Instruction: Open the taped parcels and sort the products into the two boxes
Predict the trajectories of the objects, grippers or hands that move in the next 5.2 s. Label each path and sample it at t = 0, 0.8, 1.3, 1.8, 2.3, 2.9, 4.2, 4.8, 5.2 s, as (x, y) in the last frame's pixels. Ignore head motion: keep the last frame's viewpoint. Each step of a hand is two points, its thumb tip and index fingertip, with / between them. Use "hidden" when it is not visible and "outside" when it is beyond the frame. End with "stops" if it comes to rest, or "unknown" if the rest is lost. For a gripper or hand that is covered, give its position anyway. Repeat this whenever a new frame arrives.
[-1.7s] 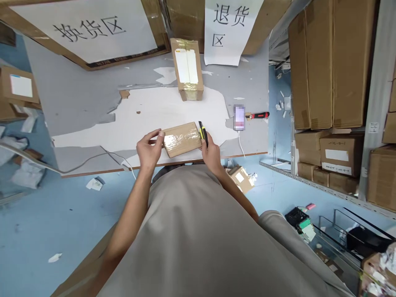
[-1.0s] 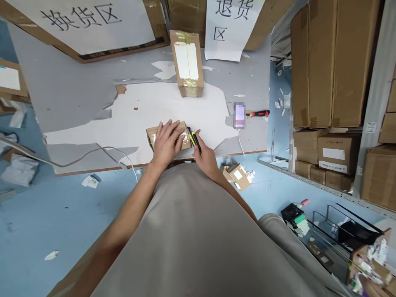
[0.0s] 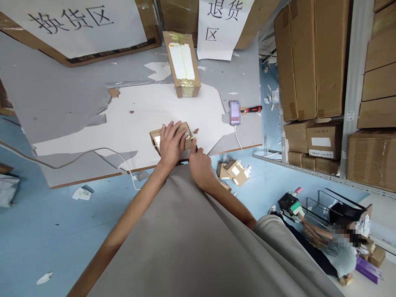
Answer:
small taped cardboard parcel: (171, 139) (170, 139) (161, 141) (188, 138) (189, 140) (190, 140) (178, 140) (187, 137) (189, 136)
yellow and black utility knife: (194, 144) (197, 148) (188, 135) (211, 130) (187, 145) (180, 144) hidden (200, 134) (198, 139)
left hand: (186, 135)/(188, 129) (185, 136)/(186, 129) (170, 147)/(159, 134) (176, 141)/(171, 138) (175, 146)/(173, 137) (176, 146)/(173, 137) (160, 145)/(155, 139) (174, 141)/(170, 139) (175, 128)/(173, 127)
right hand: (194, 153)/(191, 136) (202, 159)/(200, 144) (185, 130)/(185, 135) (212, 137)/(211, 135) (190, 148)/(186, 142) (191, 144)/(182, 141) unknown

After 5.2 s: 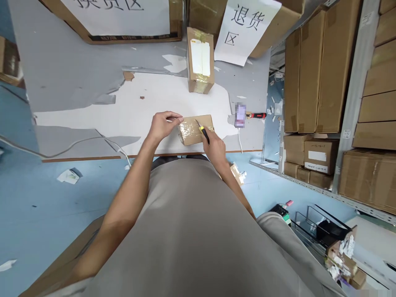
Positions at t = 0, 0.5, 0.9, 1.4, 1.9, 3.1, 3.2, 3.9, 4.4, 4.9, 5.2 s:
small taped cardboard parcel: (196, 130) (197, 130) (197, 133) (196, 132) (193, 132) (193, 133) (193, 133) (187, 135) (174, 134) (178, 126) (179, 131)
yellow and black utility knife: (204, 133) (187, 135) (187, 142) (200, 145) (211, 138) (207, 142) (208, 143) (220, 129) (222, 136) stops
left hand: (184, 119)/(181, 118) (185, 121)/(182, 120) (182, 124)/(184, 123) (180, 121)/(180, 120) (184, 124)/(173, 113) (184, 124)/(178, 122) (184, 124)/(179, 122) (177, 126)/(169, 122) (151, 127)/(149, 135) (159, 115)/(161, 123) (156, 127)/(154, 130)
right hand: (203, 136)/(202, 126) (185, 138)/(186, 130) (187, 147)/(185, 145) (199, 150)/(201, 142) (217, 142)/(218, 132) (215, 147)/(212, 137) (216, 150)/(214, 141) (218, 129)/(217, 126) (207, 127)/(198, 128) (202, 124)/(198, 126) (203, 127)/(201, 134)

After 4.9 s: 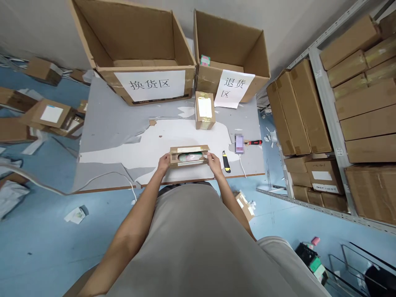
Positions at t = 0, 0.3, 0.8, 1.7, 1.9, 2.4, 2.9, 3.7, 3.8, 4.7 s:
small taped cardboard parcel: (189, 155) (190, 159) (189, 162) (188, 159) (187, 157) (186, 159) (186, 158) (191, 156) (191, 155) (186, 144)
green and pink product box: (189, 157) (189, 157) (189, 157) (189, 157) (189, 157) (189, 157) (193, 158) (191, 153) (190, 151) (192, 128)
left hand: (174, 148)/(175, 154) (171, 157)/(169, 160) (178, 171)/(177, 163) (172, 159)/(169, 145) (170, 156)/(163, 144) (178, 164)/(182, 158) (183, 162)/(183, 157) (183, 161)/(185, 146) (184, 159)/(186, 141) (193, 114)/(179, 101)
right hand: (208, 152)/(205, 154) (210, 154)/(208, 160) (205, 156)/(203, 155) (208, 159)/(208, 147) (211, 158)/(210, 147) (208, 164)/(199, 156) (207, 163)/(202, 147) (198, 160)/(195, 145) (196, 160)/(194, 143) (192, 148)/(199, 128)

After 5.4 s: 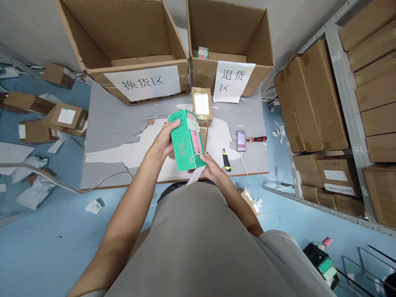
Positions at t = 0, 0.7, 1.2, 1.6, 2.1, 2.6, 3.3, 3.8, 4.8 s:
green and pink product box: (187, 140) (186, 136) (194, 131) (194, 130) (203, 131) (173, 61) (158, 21) (157, 51) (157, 51)
left hand: (180, 119)/(185, 119) (183, 119)/(173, 121) unknown
right hand: (195, 153)/(188, 149) (185, 162)/(191, 142) (207, 149)/(203, 144) (211, 146)/(204, 147) (209, 146)/(210, 138) (182, 79)/(182, 73) (165, 37)/(171, 39) (173, 57)/(173, 52) (205, 116)/(213, 114)

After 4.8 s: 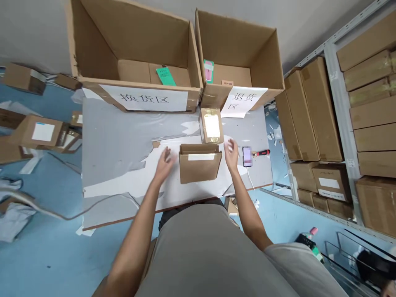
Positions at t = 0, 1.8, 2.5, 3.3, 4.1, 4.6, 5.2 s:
small taped cardboard parcel: (200, 163) (246, 209) (261, 262) hidden hidden hidden hidden
left hand: (179, 152)/(169, 143) (237, 196)/(232, 199) unknown

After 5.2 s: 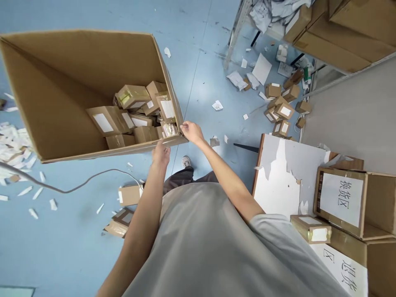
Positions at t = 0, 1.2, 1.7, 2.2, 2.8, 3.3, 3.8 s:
large open cardboard carton: (96, 97) (151, 104) (205, 98) (214, 100) stops
taped parcel with white label: (166, 107) (166, 107) (166, 107) (166, 107) (166, 107) (240, 117) (231, 120)
left hand: (163, 140)/(161, 142) (193, 143)/(187, 142) (226, 143)/(221, 141) (237, 143)/(231, 147) (232, 123)/(232, 123) (231, 128)/(230, 129) unknown
right hand: (182, 126)/(182, 126) (220, 137)/(221, 140) (254, 141)/(253, 144) (260, 142)/(259, 145) (247, 126)/(251, 122) (246, 117)/(242, 113) (232, 110)/(229, 113)

